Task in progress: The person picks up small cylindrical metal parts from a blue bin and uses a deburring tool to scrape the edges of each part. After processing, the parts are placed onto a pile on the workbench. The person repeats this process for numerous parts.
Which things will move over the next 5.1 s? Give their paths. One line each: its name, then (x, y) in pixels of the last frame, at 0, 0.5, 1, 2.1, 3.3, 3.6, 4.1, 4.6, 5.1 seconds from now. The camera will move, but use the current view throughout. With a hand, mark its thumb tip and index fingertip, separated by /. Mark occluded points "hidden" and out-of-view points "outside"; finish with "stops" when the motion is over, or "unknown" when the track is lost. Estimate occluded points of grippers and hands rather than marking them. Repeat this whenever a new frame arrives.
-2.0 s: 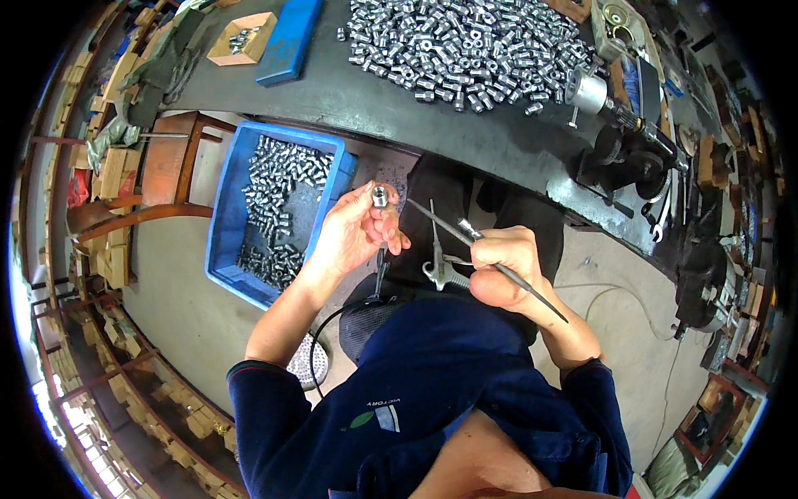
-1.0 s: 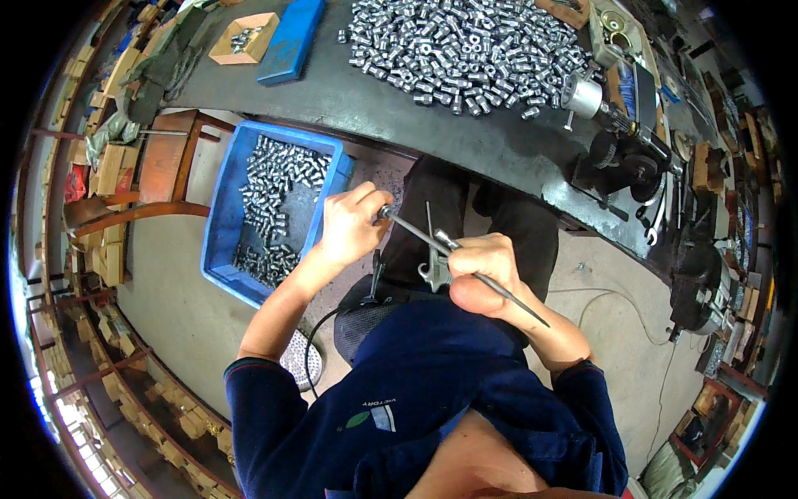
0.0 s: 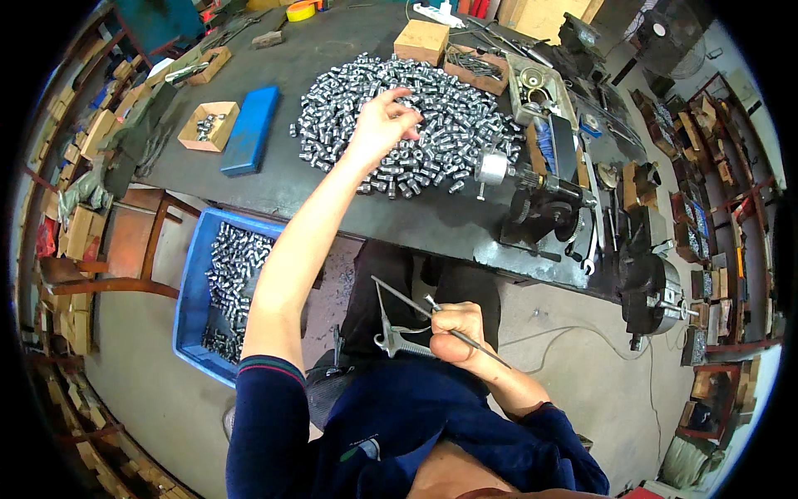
long thin metal file: (441, 322) (434, 323) (419, 332) (417, 334) (403, 333) (401, 335) (405, 326) (429, 328) (412, 310)
short metal deburring bit: (433, 303) (434, 305) (400, 313) (398, 314) (379, 310) (380, 310) (387, 308) (413, 308) (386, 286)
small cylindrical metal part: hidden hidden hidden hidden (364, 305) (366, 304) (367, 296) (342, 284) (374, 286)
left hand: (417, 117)/(412, 95) (237, 288)/(237, 279) (250, 349)/(245, 345) (246, 343)/(242, 343) (362, 292)/(367, 300) (370, 297)/(372, 300) (379, 305)/(381, 296) (346, 292)/(347, 278) (370, 293)/(374, 278)
right hand: (428, 340)/(454, 337) (429, 334)/(455, 338) (408, 347)/(429, 343) (407, 352)/(424, 344) (393, 347)/(408, 336) (392, 346)/(405, 337) (392, 342)/(408, 332) (421, 358)/(443, 340) (388, 322)/(411, 311)

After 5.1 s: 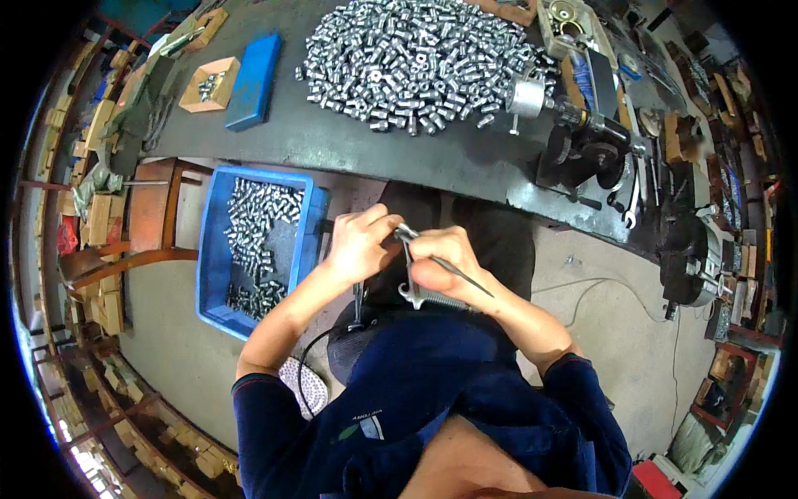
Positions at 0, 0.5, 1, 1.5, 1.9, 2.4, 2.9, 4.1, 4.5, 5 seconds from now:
long thin metal file: (439, 259) (468, 266) (472, 272) (455, 268) (458, 270) (448, 276) (424, 288) (441, 284) (421, 282) (451, 270)
short metal deburring bit: (409, 232) (456, 241) (468, 250) (450, 248) (452, 248) (438, 255) (388, 261) (423, 264) (384, 250) (433, 247)
small cylindrical metal part: hidden hidden hidden hidden hidden (270, 259) (366, 253) (351, 233) (364, 246) (335, 199)
left hand: (393, 239)/(397, 222) (415, 32)/(411, 10) (272, 197)/(274, 182) (266, 298)/(264, 288) (273, 289)/(278, 280) (275, 266)/(274, 256) (366, 266)/(373, 248) (352, 241)/(356, 223) (372, 250)/(375, 232) (342, 199)/(339, 195)
right hand: (412, 273)/(438, 260) (457, 283)/(482, 282) (460, 292)/(484, 287) (449, 287)/(474, 283) (449, 288)/(476, 283) (435, 298)/(465, 287) (404, 298)/(420, 288) (429, 310)/(456, 296) (396, 292)/(418, 280) (437, 291)/(464, 284)

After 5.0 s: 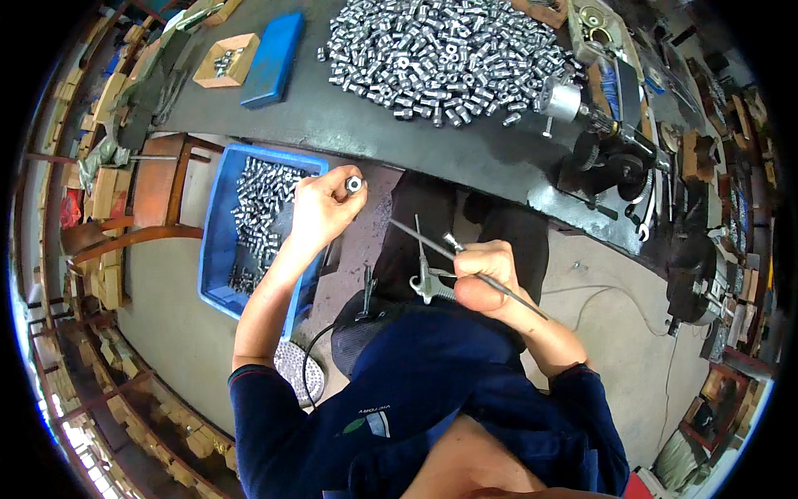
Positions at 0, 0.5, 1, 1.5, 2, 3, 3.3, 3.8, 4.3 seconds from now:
long thin metal file: (470, 268) (475, 272) (486, 273) (475, 275) (464, 281) (460, 277) (456, 275) (443, 279) (450, 274)
short metal deburring bit: (454, 243) (463, 249) (482, 250) (468, 255) (453, 261) (442, 251) (426, 245) (416, 247) (427, 250)
small cylindrical metal part: (353, 185) (458, 91) hidden hidden hidden hidden hidden hidden hidden
small cylindrical metal part: hidden hidden hidden hidden hidden (357, 205) (391, 225) (400, 240) (402, 232)
left hand: (359, 186)/(357, 181) (468, 106)/(465, 96) (359, 122)/(359, 109) (276, 277)/(274, 269) (290, 282)/(283, 279) (340, 200)/(350, 193) (383, 206)/(398, 224) (407, 231)/(406, 234) (416, 244)/(417, 231)
right hand: (455, 289)/(481, 284) (463, 284)/(487, 286) (476, 294)/(496, 289) (469, 293)/(487, 290) (453, 300)/(476, 296) (446, 291)/(466, 288) (431, 292)/(456, 280) (429, 292)/(447, 281) (434, 291)/(457, 279)

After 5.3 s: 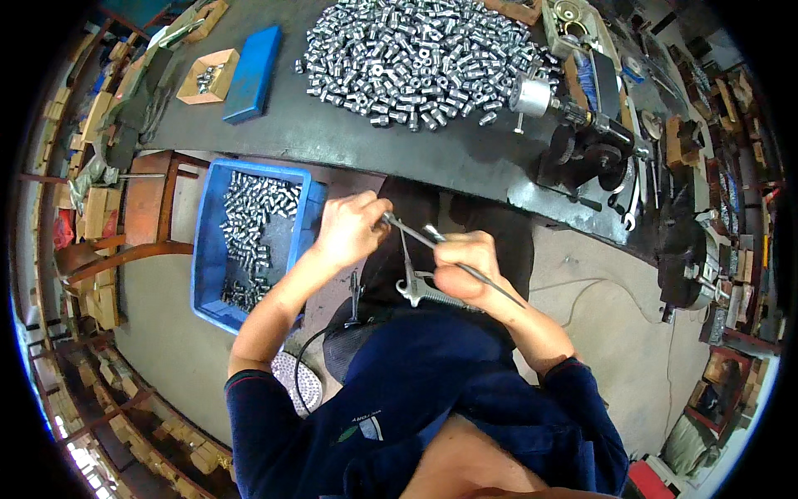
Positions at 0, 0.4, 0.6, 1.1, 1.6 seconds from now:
long thin metal file: (454, 258) (478, 276) (479, 274) (462, 273) (458, 273)
short metal deburring bit: (435, 233) (469, 253) (475, 252) (459, 252) (454, 252)
small cylindrical metal part: (385, 218) (446, 90) hidden hidden hidden
left hand: (383, 223)/(388, 209) (438, 99)/(444, 85) (404, 61)/(408, 40) (252, 269)/(252, 257) (272, 294)/(272, 285)
right hand: (436, 273)/(465, 269) (462, 300)/(492, 293) (463, 296)/(492, 292) (452, 297)/(484, 288) (453, 291)/(475, 289)

